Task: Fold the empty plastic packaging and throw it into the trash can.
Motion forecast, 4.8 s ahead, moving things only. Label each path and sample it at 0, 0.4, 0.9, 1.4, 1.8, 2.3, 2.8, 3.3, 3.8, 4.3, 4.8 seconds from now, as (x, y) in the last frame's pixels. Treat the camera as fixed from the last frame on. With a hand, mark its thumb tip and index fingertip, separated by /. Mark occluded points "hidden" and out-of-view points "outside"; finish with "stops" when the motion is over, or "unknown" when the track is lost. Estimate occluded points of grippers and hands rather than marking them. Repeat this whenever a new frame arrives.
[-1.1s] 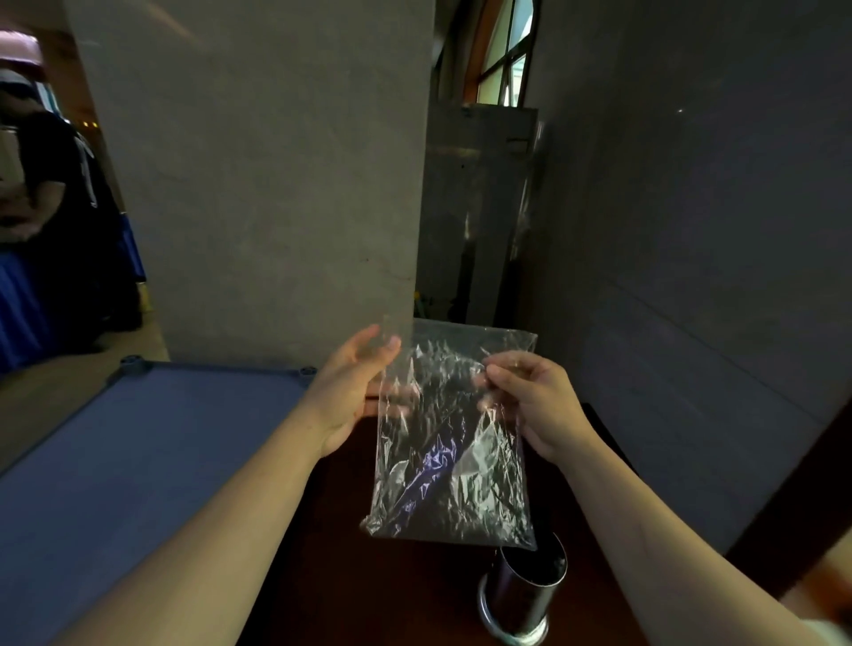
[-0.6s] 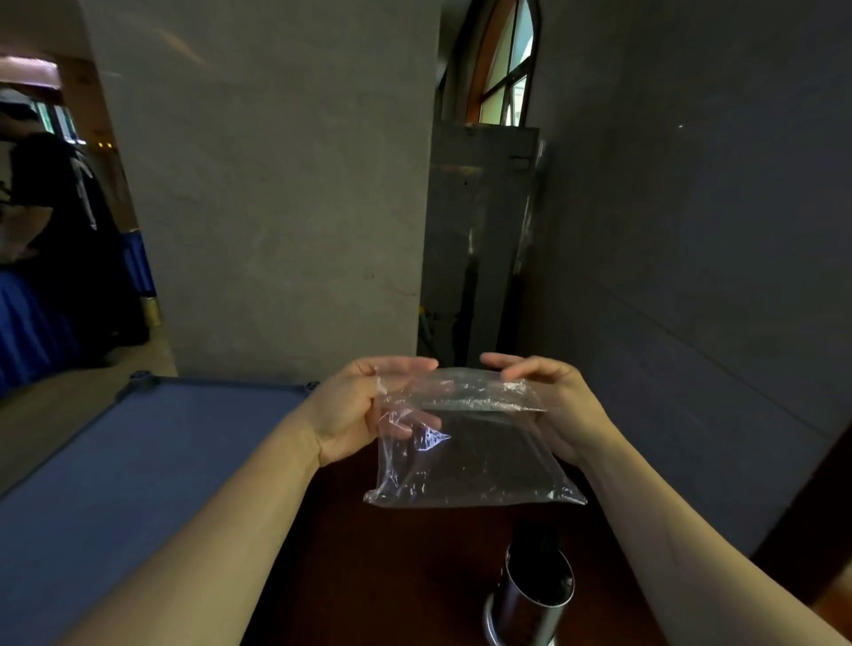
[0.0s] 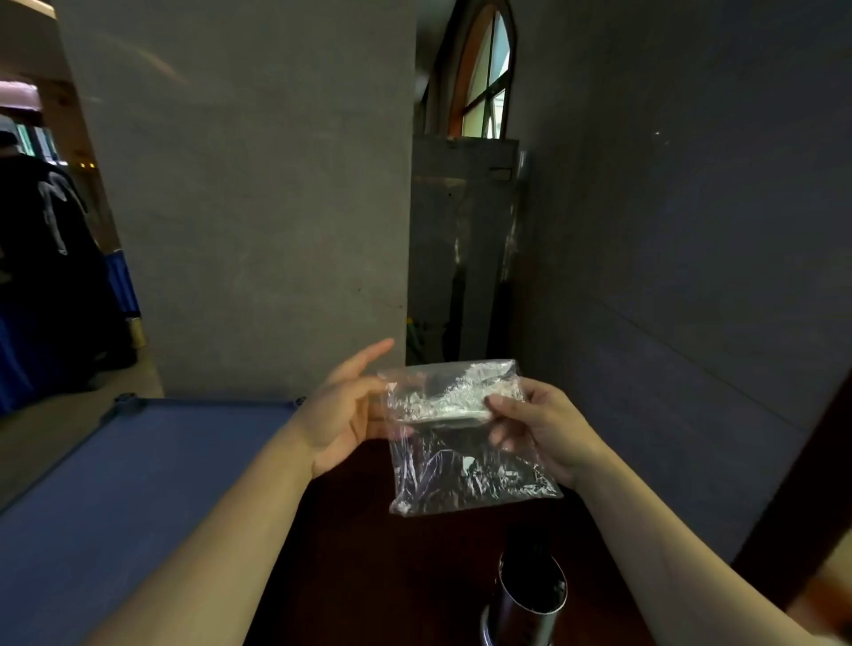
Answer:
clear plastic packaging bag: (463, 437) (457, 398) (465, 385) (464, 360) (459, 333) (382, 305) (210, 419) outside hidden hidden hidden
left hand: (394, 372)/(401, 343) (416, 388)/(431, 376) (405, 385)/(429, 364) (405, 338)/(426, 307) (417, 339)/(402, 312) (304, 301)/(310, 301) (16, 477)/(72, 460) unknown
right hand: (487, 399)/(482, 399) (494, 373)/(486, 368) (516, 369)/(494, 361) (499, 364)/(494, 327) (501, 327)/(517, 284) (425, 303)/(418, 278) (277, 389)/(289, 352) outside unknown

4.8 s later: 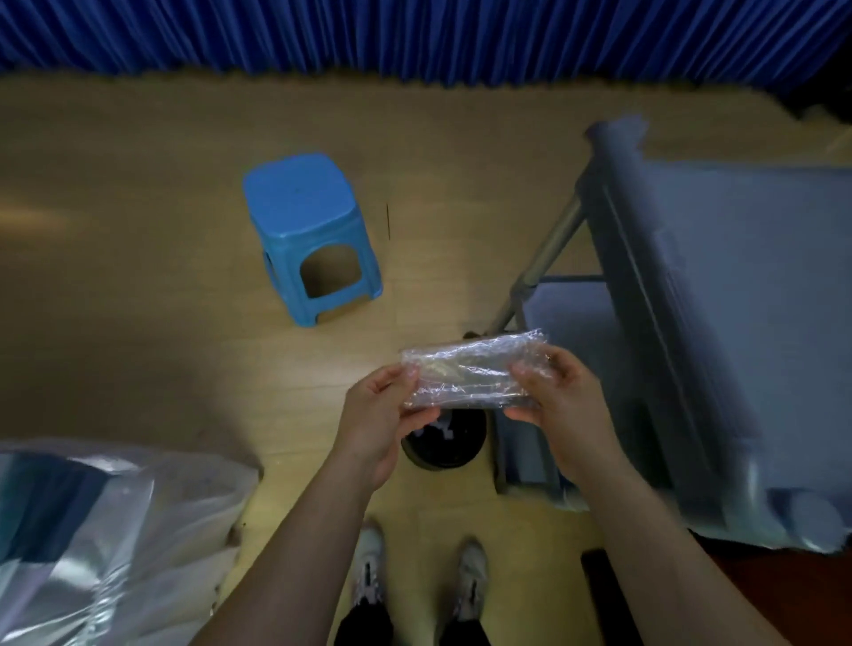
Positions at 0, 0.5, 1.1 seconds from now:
clear plastic packaging bag: (474, 372) (462, 423) (444, 422)
left hand: (414, 371)/(423, 372) (432, 426)/(431, 426) (418, 428)/(422, 423)
right hand: (516, 366)/(519, 350) (490, 414)/(488, 409) (453, 419)/(456, 417)

